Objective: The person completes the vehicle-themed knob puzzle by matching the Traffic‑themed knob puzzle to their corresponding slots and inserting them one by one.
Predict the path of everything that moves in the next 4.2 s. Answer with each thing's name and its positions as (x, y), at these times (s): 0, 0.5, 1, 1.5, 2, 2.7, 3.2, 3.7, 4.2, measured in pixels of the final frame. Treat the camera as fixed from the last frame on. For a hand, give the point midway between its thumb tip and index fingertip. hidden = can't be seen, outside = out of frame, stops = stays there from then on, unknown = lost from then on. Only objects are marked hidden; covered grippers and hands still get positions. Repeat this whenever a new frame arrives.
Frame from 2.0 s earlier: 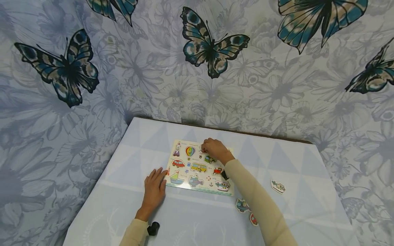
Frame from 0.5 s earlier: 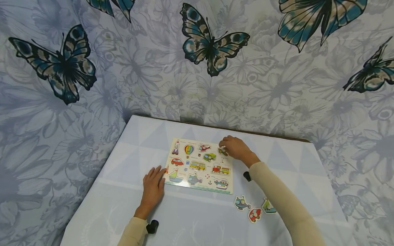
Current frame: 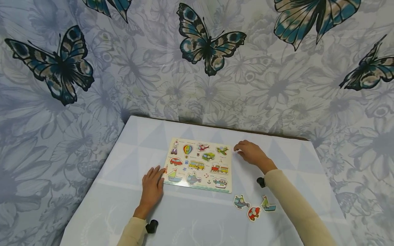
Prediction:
white ship puzzle piece: (275, 183) (275, 183) (275, 183) (274, 182) (275, 183) (273, 181) (266, 176) (253, 174) (239, 176)
right hand: (237, 153) (254, 162) (264, 173) (270, 182) (275, 185) (273, 184) (266, 180) (253, 178) (238, 178)

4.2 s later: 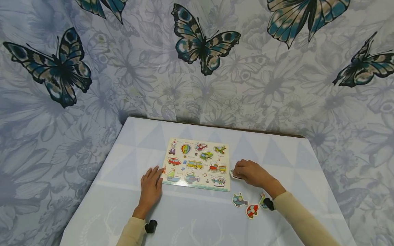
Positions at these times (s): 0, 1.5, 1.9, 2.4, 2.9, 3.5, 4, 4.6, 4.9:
white ship puzzle piece: (236, 175) (217, 181) stops
right hand: (236, 178) (216, 186) (216, 185) (222, 183) (231, 188) (235, 197) (237, 202) stops

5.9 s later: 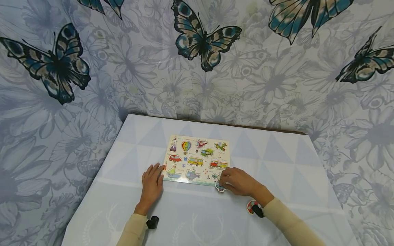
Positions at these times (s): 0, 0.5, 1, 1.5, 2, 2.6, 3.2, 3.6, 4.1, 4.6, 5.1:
blue submarine puzzle piece: (221, 187) (211, 180) (200, 176) (193, 174) stops
right hand: (222, 189) (211, 182) (200, 178) (191, 177) (190, 177) (193, 175) (219, 173) (235, 175) (254, 184) (264, 195) (267, 204)

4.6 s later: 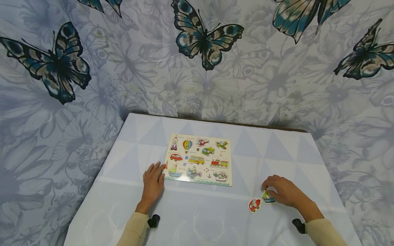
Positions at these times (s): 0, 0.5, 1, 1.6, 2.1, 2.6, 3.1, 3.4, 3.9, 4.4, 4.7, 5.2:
sailboat puzzle piece: (268, 197) (268, 198) (267, 198) (265, 194) (254, 187) (237, 181) (221, 177) (212, 175) (194, 173) (178, 172) (174, 172) (174, 172)
right hand: (266, 192) (269, 202) (267, 202) (266, 198) (255, 189) (237, 183) (221, 179) (211, 176) (190, 174) (175, 174) (171, 174) (171, 175)

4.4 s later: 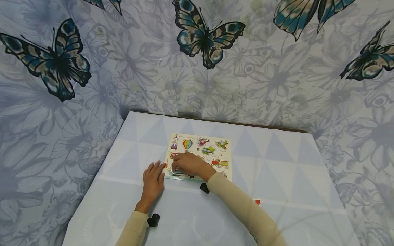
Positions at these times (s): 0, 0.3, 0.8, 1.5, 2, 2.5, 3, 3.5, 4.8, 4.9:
right hand: (174, 172) (171, 172) (170, 173) (175, 169) (188, 164) (203, 166) (215, 169) (232, 178) (257, 206) (258, 206)

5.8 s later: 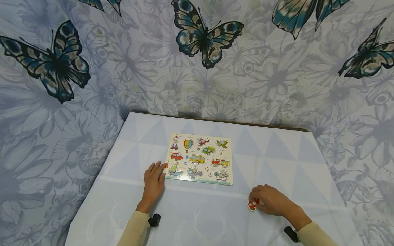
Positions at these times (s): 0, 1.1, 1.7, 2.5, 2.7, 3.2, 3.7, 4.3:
red car puzzle piece: (254, 204) (232, 182) (218, 170) (195, 161) (189, 160) (179, 156) (175, 155) (175, 156)
right hand: (254, 207) (234, 185) (217, 173) (194, 163) (190, 161) (181, 157) (177, 156) (175, 157)

